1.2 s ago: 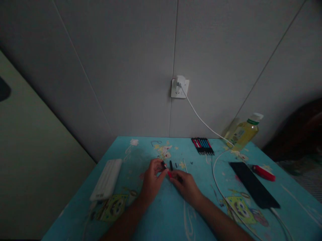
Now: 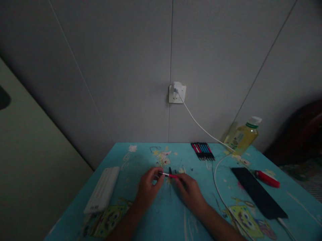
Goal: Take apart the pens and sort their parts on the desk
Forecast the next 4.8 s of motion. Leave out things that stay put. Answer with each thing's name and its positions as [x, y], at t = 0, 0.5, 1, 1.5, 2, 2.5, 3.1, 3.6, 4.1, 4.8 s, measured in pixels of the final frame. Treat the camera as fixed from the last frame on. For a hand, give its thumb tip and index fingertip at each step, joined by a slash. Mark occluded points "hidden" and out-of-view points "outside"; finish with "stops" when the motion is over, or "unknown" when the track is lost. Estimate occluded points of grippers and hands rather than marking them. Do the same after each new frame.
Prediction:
red pen barrel: [169, 175] [170, 182] [156, 175] stops
pink pen: [195, 150] [195, 150] [195, 150] [194, 148] [178, 160] [172, 183] stops
black pen grip: hidden hidden hidden hidden [187, 165] [175, 183] [174, 184] [174, 184] [173, 183] [173, 182]
metal pen tip cone: hidden hidden hidden hidden hidden hidden [179, 183] hidden hidden [197, 168]
left hand: [164, 175]/[164, 172] [171, 187]/[172, 186] [157, 178]/[156, 166] [156, 176]/[155, 168] [158, 174]/[157, 167] [168, 185]/[173, 181] [167, 187]/[172, 185] [166, 187]/[170, 187] [166, 187]/[170, 185] [167, 186]/[171, 183]
right hand: [177, 179]/[173, 179] [182, 177]/[177, 172] [202, 160]/[202, 158] [201, 157]/[203, 159] [193, 168]/[191, 168] [180, 181]/[179, 187] [179, 184]/[175, 184] [179, 184]/[176, 185] [186, 178]/[181, 178] [198, 172]/[194, 164]

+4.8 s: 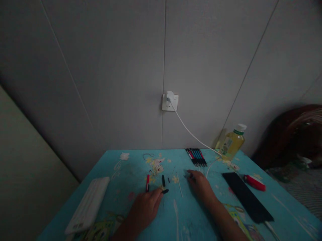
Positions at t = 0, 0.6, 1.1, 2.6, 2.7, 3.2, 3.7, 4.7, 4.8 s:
pink pen: [164, 192] [165, 195] [166, 196] [164, 196] [164, 196] [161, 188] [154, 182] [159, 184] [159, 185]
black pen grip: [166, 191] [167, 194] [168, 195] [167, 195] [167, 195] [174, 183] [169, 178] [162, 180] [163, 181]
white pen refill: hidden hidden hidden hidden hidden [164, 186] [156, 178] [161, 182] [162, 182]
left hand: [160, 196]/[164, 192] [164, 198]/[165, 195] [164, 200]/[166, 199] [165, 200]/[165, 199] [165, 199]/[165, 198] [158, 192]/[162, 190] [152, 185]/[154, 182] unknown
right hand: [191, 179]/[187, 171] [179, 188]/[174, 182] [171, 197]/[167, 197] [171, 196]/[167, 197] [171, 196]/[168, 194] [179, 183]/[177, 181] [171, 181]/[169, 177] [168, 185]/[164, 182] [170, 184]/[166, 180]

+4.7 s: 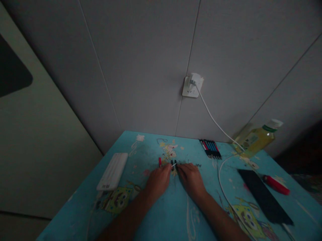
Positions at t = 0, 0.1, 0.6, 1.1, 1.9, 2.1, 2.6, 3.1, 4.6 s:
white pen refill: [174, 166] [175, 166] [177, 168] [172, 162] [175, 166] [176, 166] [175, 166] [175, 166] [198, 164]
right hand: [180, 170]/[177, 166] [183, 169]/[179, 164] [183, 169]/[179, 165] [187, 166]/[185, 165] [183, 167]/[180, 166] [184, 167]/[182, 166] [195, 173]/[192, 171] [191, 176]/[188, 174] [205, 163]/[200, 161]

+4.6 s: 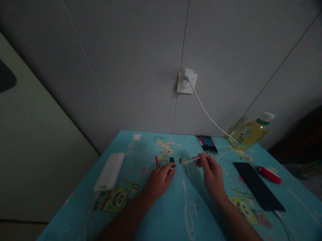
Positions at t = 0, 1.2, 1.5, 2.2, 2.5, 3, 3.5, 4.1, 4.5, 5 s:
pink pen: [172, 167] hidden hidden [182, 170] [174, 165] [171, 165] [172, 166] [173, 163] [174, 163] [161, 156]
white pen refill: [194, 159] [190, 160] [190, 162] [188, 164] stops
left hand: [174, 171]/[176, 164] [176, 168]/[179, 158] [179, 171]/[182, 163] [179, 173]/[184, 171] [176, 166]/[174, 161] [171, 161]/[167, 153] [171, 161]/[169, 154] [170, 160]/[166, 157] [170, 162]/[166, 157] [156, 154]/[156, 151]
right hand: [201, 158]/[196, 156] [190, 171]/[191, 167] [191, 170]/[190, 165] [180, 171]/[178, 166] [181, 167]/[179, 168] [180, 172]/[173, 177] [175, 176]/[172, 174] [181, 168]/[177, 167] [182, 168]/[179, 165] [183, 166]/[181, 165]

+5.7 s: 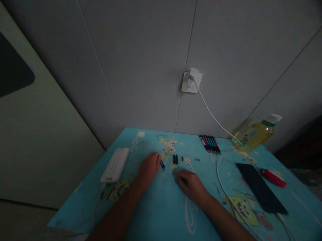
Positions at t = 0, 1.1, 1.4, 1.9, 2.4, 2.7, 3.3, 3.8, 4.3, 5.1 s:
red pen barrel: [162, 164] [163, 155] [160, 155] [160, 160] [159, 163] [159, 163] [161, 160] [160, 158] [160, 159] [160, 161]
pink pen: hidden [156, 155] [153, 154] [153, 161] [153, 167] [152, 164] [158, 160] [158, 157] stops
left hand: [161, 156]/[161, 159] [163, 155]/[164, 156] [161, 152]/[161, 155] [162, 160]/[160, 159] [156, 155]/[154, 155] [156, 161]/[151, 167] [162, 160]/[156, 164] stops
right hand: [178, 178]/[173, 178] [177, 177]/[173, 178] [178, 177]/[173, 179] [178, 177]/[174, 179] [178, 178]/[173, 179] [178, 178]/[174, 179] [181, 171]/[176, 170] [170, 143]/[168, 142] [194, 143]/[192, 141] [211, 148]/[211, 150]

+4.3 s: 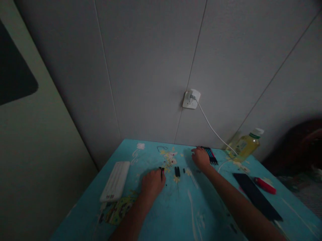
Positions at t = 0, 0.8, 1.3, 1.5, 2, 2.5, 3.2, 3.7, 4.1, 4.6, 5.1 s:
red pen with black grip: [203, 154] [203, 154] [203, 153] [206, 155] [198, 180] [194, 185] [190, 186] [190, 185] [188, 182] stops
metal pen tip cone: hidden hidden hidden hidden hidden hidden [194, 187] [194, 186] [204, 171] stops
left hand: [164, 173]/[161, 177] [166, 173]/[160, 178] [166, 169]/[163, 174] [167, 169]/[166, 168] [191, 186]/[197, 180] [185, 189]/[192, 184] [184, 191]/[188, 185] [184, 190]/[189, 185] [182, 187]/[187, 182] [183, 188]/[187, 183] [184, 189]/[187, 187]
right hand: [194, 154]/[192, 152] [209, 159]/[209, 161] [209, 159]/[208, 160] [212, 156]/[210, 155] [199, 181]/[198, 191] [196, 188]/[194, 193] [192, 188]/[191, 191] [193, 187]/[189, 187] [205, 175]/[201, 174] [205, 174]/[201, 170] [190, 187]/[186, 183]

